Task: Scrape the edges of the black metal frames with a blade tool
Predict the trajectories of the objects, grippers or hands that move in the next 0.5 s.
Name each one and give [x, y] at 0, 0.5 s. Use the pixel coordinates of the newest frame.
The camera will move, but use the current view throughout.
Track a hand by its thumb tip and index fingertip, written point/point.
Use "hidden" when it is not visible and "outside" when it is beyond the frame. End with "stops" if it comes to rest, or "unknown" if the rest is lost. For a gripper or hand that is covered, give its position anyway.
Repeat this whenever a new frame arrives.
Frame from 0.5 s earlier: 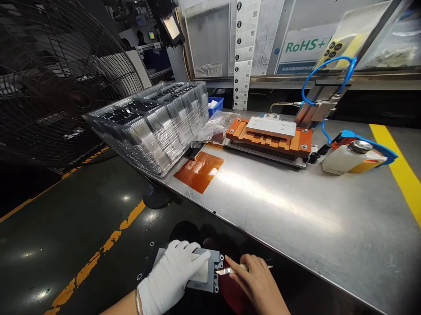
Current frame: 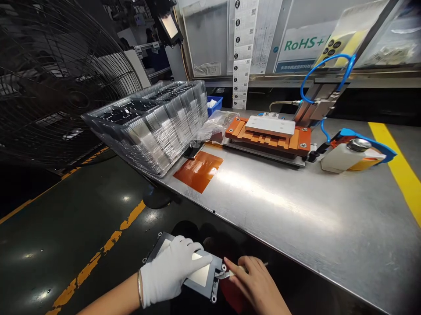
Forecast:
left hand: [181, 278]/[209, 261] [181, 270]/[211, 248]
right hand: [233, 277]/[223, 263] [224, 274]/[221, 297]

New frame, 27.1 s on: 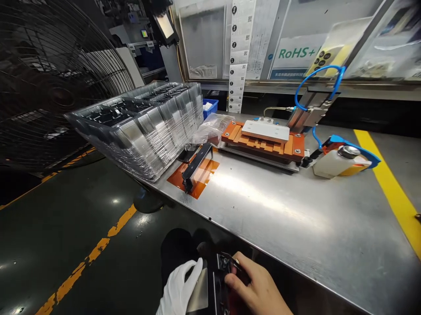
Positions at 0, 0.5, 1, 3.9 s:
black metal frame with grey panel: [209, 285] [210, 285] [209, 283] [172, 278]
left hand: [190, 287]/[198, 260] [187, 287]/[199, 256] [190, 284]/[202, 257] [165, 280]/[190, 252]
right hand: [224, 273]/[235, 281] [228, 271]/[237, 280] [233, 273]/[233, 283] unknown

